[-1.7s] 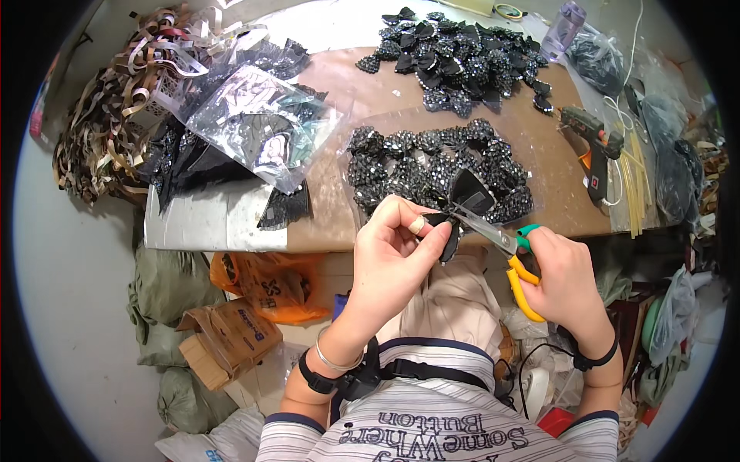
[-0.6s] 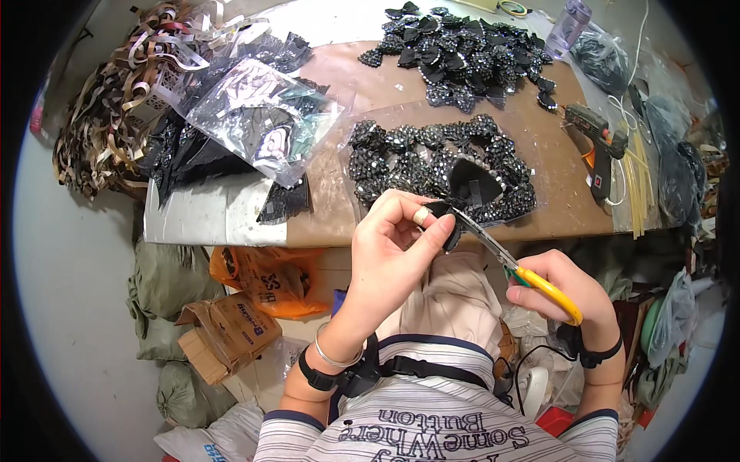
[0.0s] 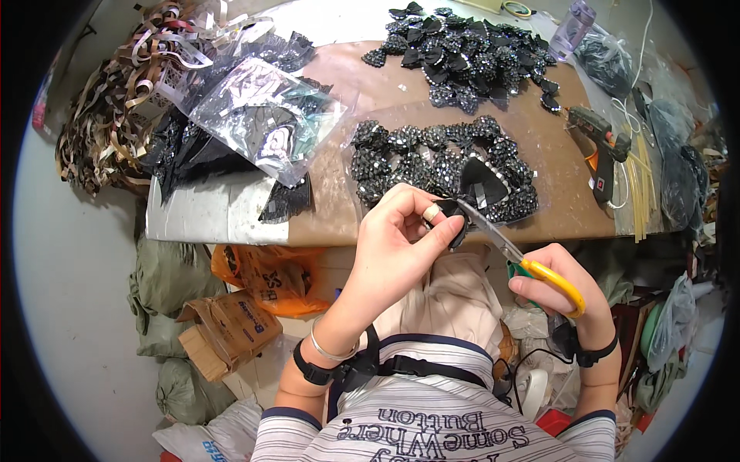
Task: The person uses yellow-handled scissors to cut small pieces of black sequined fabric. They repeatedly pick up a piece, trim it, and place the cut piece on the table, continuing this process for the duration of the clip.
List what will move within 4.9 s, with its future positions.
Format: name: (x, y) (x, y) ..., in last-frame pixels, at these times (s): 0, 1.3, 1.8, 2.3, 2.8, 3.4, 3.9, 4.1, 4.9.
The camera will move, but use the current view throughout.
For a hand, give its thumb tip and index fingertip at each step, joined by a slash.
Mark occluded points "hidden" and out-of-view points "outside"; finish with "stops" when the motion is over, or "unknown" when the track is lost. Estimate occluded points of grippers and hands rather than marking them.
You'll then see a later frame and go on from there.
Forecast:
yellow and green handled scissors: (521, 260) (539, 272) (525, 266) (551, 259) (555, 213) (550, 169) (544, 87) (529, 160) (562, 197)
black sequined bow: hidden (454, 134) (471, 208) (474, 217) (490, 250) (501, 208) (501, 81) hidden hidden
black sequined bow: hidden hidden hidden hidden hidden hidden (407, 195) (435, 177) (484, 221)
left hand: (451, 222)/(436, 220) (453, 148)/(461, 149) (463, 221)/(467, 192) (461, 229)/(470, 210) (457, 250)/(464, 222) (379, 30)/(378, 4) (402, 200)/(414, 173) (414, 162)/(407, 163) (460, 217)/(447, 210)
right hand: (513, 286)/(528, 297) (523, 297)/(523, 305) (526, 289)/(542, 277) (531, 272)/(532, 257) (514, 246)/(510, 225) (527, 196)/(519, 177) (522, 108)/(511, 104) (502, 184)/(498, 173) (502, 240)/(521, 210)

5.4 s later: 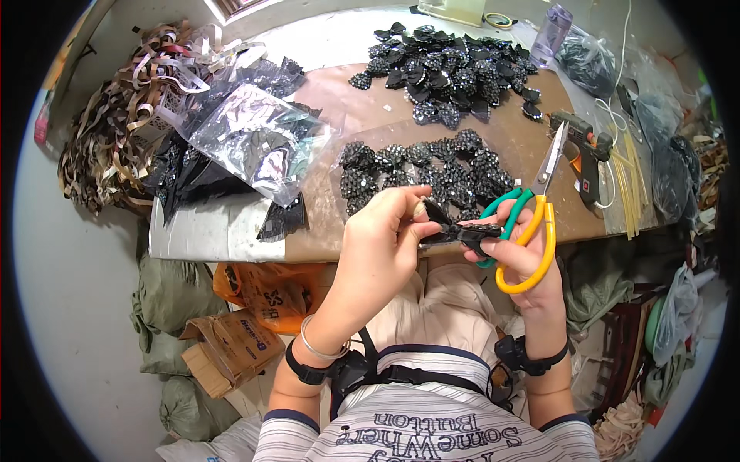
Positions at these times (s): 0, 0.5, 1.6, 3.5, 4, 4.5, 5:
yellow and green handled scissors: (538, 194) (537, 176) (528, 172) (505, 255) (505, 280) (506, 284) (510, 292)
black sequined bow: (458, 232) (461, 237) (448, 227) (442, 228) (430, 213) (428, 220) (434, 227)
left hand: (422, 223)/(418, 218) (437, 230)/(433, 223) (421, 230)/(431, 212) (425, 244)/(426, 212) (413, 230)/(410, 197) (406, 233)/(407, 202) (410, 240)/(415, 210)
right hand: (488, 246)/(502, 216) (495, 236)/(502, 202) (486, 208)/(499, 199) (509, 274)/(525, 256) (497, 304)/(517, 298) (504, 311)/(511, 321) (514, 325)/(519, 333)

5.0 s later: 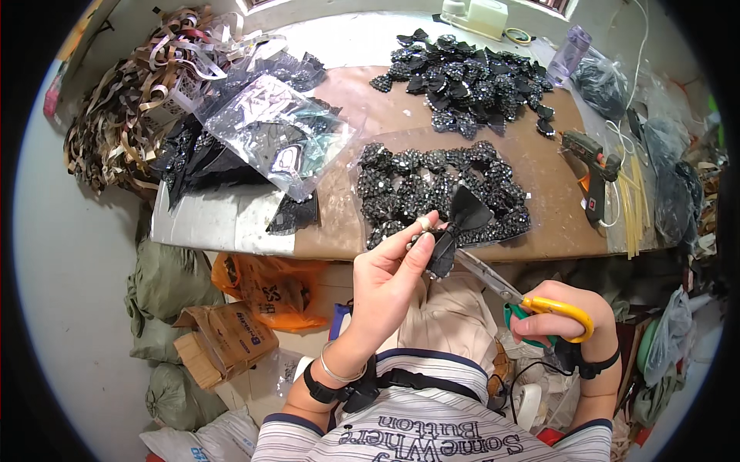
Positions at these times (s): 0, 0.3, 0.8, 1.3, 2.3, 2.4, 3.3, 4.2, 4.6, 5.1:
yellow and green handled scissors: (519, 300) (518, 293) (515, 300) (512, 298) (550, 271) (552, 273) (555, 199) (501, 245) (483, 220) (506, 244)
black sequined bow: hidden hidden hidden hidden hidden hidden (481, 225) (417, 214) (446, 242) (432, 238)
left hand: (429, 243)/(434, 214) (434, 251)/(438, 224) (430, 250)/(437, 224) (435, 260)/(444, 233) (483, 82)/(476, 79) (484, 102)/(480, 104) (468, 214)/(481, 217) (407, 224)/(416, 203) (433, 251)/(443, 234) (416, 236)/(436, 228)
right hand: (521, 332)/(524, 341) (519, 322)/(521, 337) (517, 330)/(520, 343) (509, 323)/(515, 338) (538, 300)/(540, 318) (541, 301)/(542, 318) (502, 219)/(512, 205) (473, 256)/(474, 239) (460, 242)/(469, 234) (483, 269)/(495, 261)

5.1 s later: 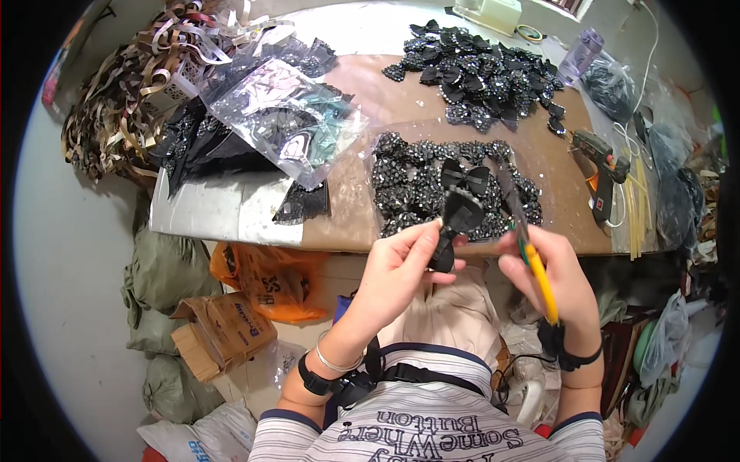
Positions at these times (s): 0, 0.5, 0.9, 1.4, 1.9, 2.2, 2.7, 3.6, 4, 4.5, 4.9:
yellow and green handled scissors: (525, 240) (520, 260) (522, 260) (530, 262) (529, 275) (530, 273) (529, 274) (550, 268) (563, 248) (562, 220) (565, 207)
black sequined bow: (451, 231) (456, 225) (464, 233) (477, 224) (473, 209) (474, 213) (478, 221) hidden hidden hidden hidden
black sequined bow: (465, 178) (465, 178) (465, 178) (465, 178) (465, 178) (465, 178) (465, 178) (465, 178) (478, 188) (501, 239) (508, 225)
left hand: (437, 229)/(454, 221) (439, 225)/(455, 216) (448, 226)/(467, 228) (458, 210)/(481, 220) (458, 198)/(475, 199) (455, 203)/(475, 206) (451, 204)/(483, 222) (479, 151)/(481, 140) (471, 198)/(470, 170) (474, 234)/(484, 217) (480, 220)/(479, 210)
right hand: (502, 264)/(513, 257) (527, 280)/(539, 263) (530, 276)/(544, 262) (528, 277)/(545, 269) (527, 303)/(539, 305) (526, 302)/(532, 313) (528, 307)/(535, 318) (538, 293)/(539, 304) (535, 264)/(522, 257) (519, 250)/(511, 222) (525, 236)/(517, 209)

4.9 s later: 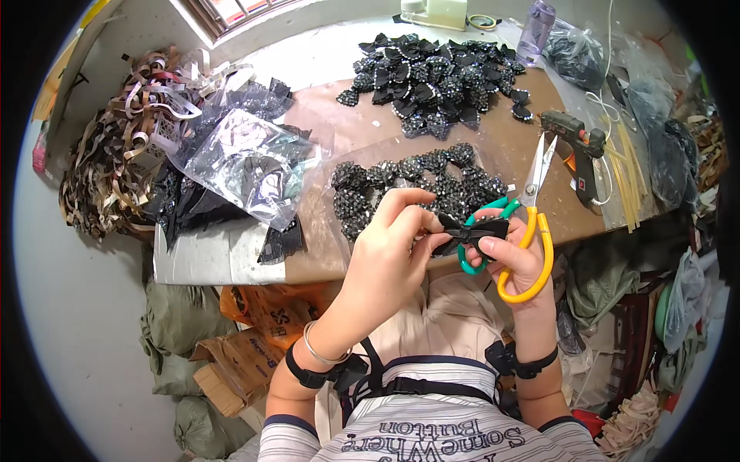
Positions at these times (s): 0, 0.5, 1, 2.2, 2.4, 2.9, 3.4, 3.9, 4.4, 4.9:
yellow and green handled scissors: (527, 203) (562, 181) (508, 46) (539, 222) (525, 214) (529, 221) (537, 218) (498, 276) (492, 269) (494, 259)
black sequined bow: (469, 233) (507, 211) (459, 53) hidden hidden hidden hidden hidden hidden hidden
black sequined bow: hidden hidden hidden (425, 174) (470, 224) (458, 246) (461, 251) (419, 214) (423, 224) (433, 229)
left hand: (434, 236)/(429, 228) (362, 177)/(353, 178) (380, 61)/(393, 53) (411, 182)/(409, 169) (446, 243)/(451, 228) (439, 258)/(431, 245) (443, 261)/(424, 264) (406, 225)/(390, 202) (413, 239)/(405, 209) (412, 240)/(412, 211)
right hand: (485, 243)/(477, 215) (520, 216)/(513, 193) (484, 63)/(483, 68) (501, 247)/(489, 228) (487, 235)/(475, 214) (478, 255)/(477, 223) (483, 250)/(490, 226) (489, 294)/(502, 280) (500, 289)/(514, 276) (501, 281)/(514, 264)

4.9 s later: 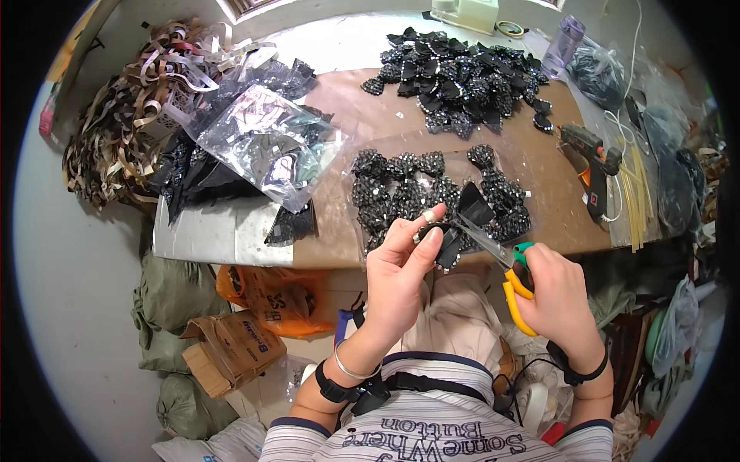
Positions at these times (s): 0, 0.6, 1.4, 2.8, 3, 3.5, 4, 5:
yellow and green handled scissors: (510, 262) (511, 257) (503, 263) (538, 267) (550, 252) (528, 224) (533, 229) (563, 106)
black sequined bow: (457, 225) (454, 208) (457, 214) hidden hidden hidden hidden hidden
black sequined bow: (437, 177) (437, 177) (437, 177) (445, 173) (454, 157) (472, 251) (468, 259) (507, 108)
left hand: (436, 233)/(437, 205) (429, 212)/(433, 190) (429, 220)/(437, 198) (426, 172)/(442, 165) (440, 175)/(439, 165) (455, 276)/(451, 241) (444, 267)/(428, 262) (283, 93)/(285, 84)
right hand: (514, 284)/(529, 268) (502, 281)/(520, 284) (505, 299)/(508, 314) (526, 296)/(521, 306) (529, 276)/(515, 282) (497, 254)/(483, 241) (490, 263)/(487, 243) (533, 115)/(519, 111)

